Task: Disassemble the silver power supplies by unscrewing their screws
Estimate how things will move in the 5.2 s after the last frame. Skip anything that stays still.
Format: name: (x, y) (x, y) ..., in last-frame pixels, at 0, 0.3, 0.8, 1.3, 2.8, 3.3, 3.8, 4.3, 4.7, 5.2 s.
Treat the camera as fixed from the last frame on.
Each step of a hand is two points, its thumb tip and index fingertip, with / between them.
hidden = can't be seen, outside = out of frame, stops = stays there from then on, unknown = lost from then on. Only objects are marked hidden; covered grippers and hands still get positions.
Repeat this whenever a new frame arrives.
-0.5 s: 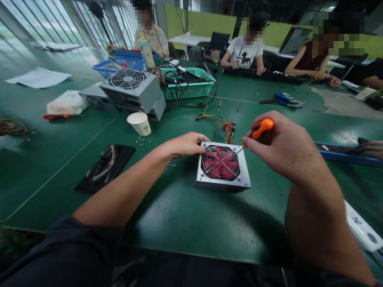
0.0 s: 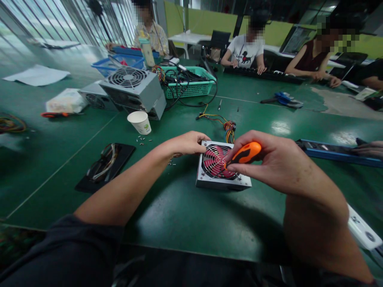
orange and black screwdriver: (236, 159) (237, 153) (233, 160) (240, 165) (251, 188) (242, 184) (226, 160) (236, 159) (236, 165) (234, 159)
right hand: (228, 168)/(231, 154) (228, 164)/(233, 151) (226, 168)/(228, 157) (229, 172)/(236, 162) (240, 189)/(255, 181) (230, 184)/(242, 169) (216, 163)/(222, 158) (227, 155)/(229, 156) (225, 161)/(230, 161) (225, 155)/(228, 157)

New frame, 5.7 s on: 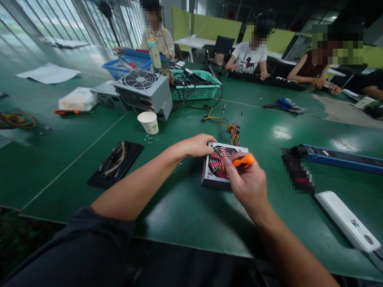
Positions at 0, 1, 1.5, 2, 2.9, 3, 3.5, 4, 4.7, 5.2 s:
orange and black screwdriver: (236, 163) (270, 159) (271, 162) (247, 181) (245, 170) (241, 173) (284, 155) (271, 142) (280, 160) (272, 172)
left hand: (213, 153)/(220, 148) (215, 155)/(219, 147) (217, 155)/(219, 148) (214, 155)/(219, 147) (214, 155)/(220, 148) (214, 154)/(220, 148) (214, 151)/(219, 141) (228, 178)/(233, 159) (223, 174)/(231, 164) (222, 173)/(232, 172)
right hand: (225, 163)/(230, 160) (260, 152)/(263, 156) (261, 158)/(266, 157) (234, 183)/(243, 177) (233, 171)/(241, 164) (229, 177)/(235, 168) (270, 153)/(280, 147) (262, 145)/(265, 146) (271, 166)/(272, 158) (270, 183)/(261, 173)

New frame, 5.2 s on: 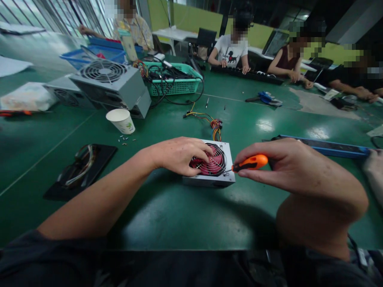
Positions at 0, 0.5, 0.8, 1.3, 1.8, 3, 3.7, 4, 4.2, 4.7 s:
orange and black screwdriver: (244, 165) (250, 154) (248, 153) (248, 150) (250, 140) (237, 153) (239, 151) stops
round wire fan grille: (208, 159) (208, 159) (208, 160) (207, 159) (207, 160) (209, 149) stops
left hand: (200, 170)/(211, 167) (202, 171)/(209, 166) (202, 171)/(207, 162) (204, 172)/(213, 164) (197, 172)/(208, 164) (215, 182)/(218, 179) (214, 182)/(214, 179) (213, 181)/(212, 180) stops
right hand: (242, 177)/(234, 166) (242, 162)/(245, 154) (241, 159)/(244, 151) (242, 152)/(247, 147) (241, 139)/(248, 138) (231, 159)/(230, 155) (233, 156)/(234, 152) (233, 156)/(235, 152) (233, 157)/(234, 152) (231, 155)/(234, 152)

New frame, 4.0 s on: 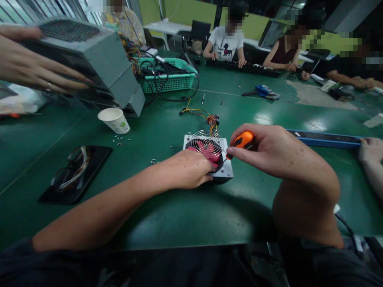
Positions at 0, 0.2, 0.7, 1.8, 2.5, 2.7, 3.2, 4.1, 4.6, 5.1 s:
orange and black screwdriver: (236, 146) (235, 147) (236, 146) (225, 149) (226, 140) (255, 135) (230, 137) (219, 144) (218, 153) (218, 159)
round wire fan grille: (205, 147) (205, 147) (206, 147) (205, 146) (202, 145) (198, 132) (196, 127) (198, 128) (199, 130) (201, 138)
left hand: (211, 178)/(210, 176) (211, 177)/(210, 176) (210, 176)/(209, 177) (210, 168)/(214, 173) (205, 157)/(212, 130) (204, 144)/(205, 120) (202, 137)/(202, 116) (205, 139)/(204, 117) (206, 142)/(205, 118) (213, 151)/(205, 124)
right hand: (230, 152)/(232, 147) (230, 152)/(231, 148) (227, 150)/(231, 147) (224, 154)/(227, 157) (221, 146)/(224, 148) (240, 121)/(238, 127) (221, 144)/(226, 134) (219, 148)/(215, 144) (216, 158)/(211, 153) (215, 162)/(211, 158)

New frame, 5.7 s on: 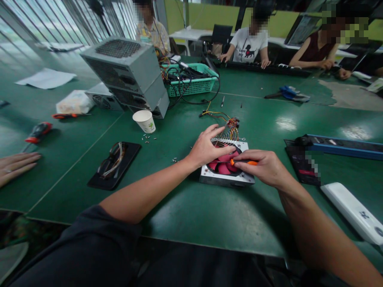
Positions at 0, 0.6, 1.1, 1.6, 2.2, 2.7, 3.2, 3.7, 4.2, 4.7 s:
orange and black screwdriver: (240, 163) (241, 158) (241, 157) (278, 142) (261, 135) (277, 147) (267, 152) (260, 156) (262, 150) (265, 148)
round wire fan grille: (222, 141) (223, 137) (222, 134) (220, 140) (228, 158) stops
left hand: (235, 150)/(227, 128) (234, 146)/(226, 127) (232, 140)/(225, 125) (230, 153)/(225, 131) (236, 181)/(240, 149) (234, 174)/(237, 148) (232, 174)/(237, 149) (229, 173)/(237, 151) stops
right hand: (236, 164)/(232, 160) (241, 163)/(241, 154) (238, 161)/(238, 156) (276, 146)/(294, 133) (251, 136)/(256, 129) (265, 147)/(272, 139) (254, 159)/(258, 151) (251, 163)/(254, 156) (253, 153)/(259, 147) (253, 151)/(260, 139)

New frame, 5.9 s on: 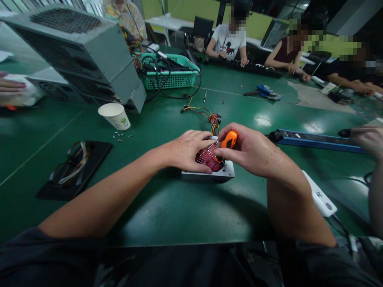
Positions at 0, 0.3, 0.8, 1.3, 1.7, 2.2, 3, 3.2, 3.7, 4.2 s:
orange and black screwdriver: (226, 145) (233, 139) (215, 145) (205, 148) (201, 150) (207, 145) (206, 147) (208, 147) (211, 147) (214, 143)
left hand: (210, 173)/(220, 149) (204, 158)/(214, 142) (205, 151)/(213, 146) (205, 144)/(209, 144) (206, 146)/(209, 142) stops
right hand: (214, 152)/(218, 142) (221, 145)/(229, 133) (207, 154)/(211, 139) (199, 155)/(201, 143) (196, 158)/(196, 148) (200, 152)/(206, 141) (200, 150)/(207, 141) (201, 150)/(207, 143) (203, 152)/(208, 144) (206, 150)/(212, 140)

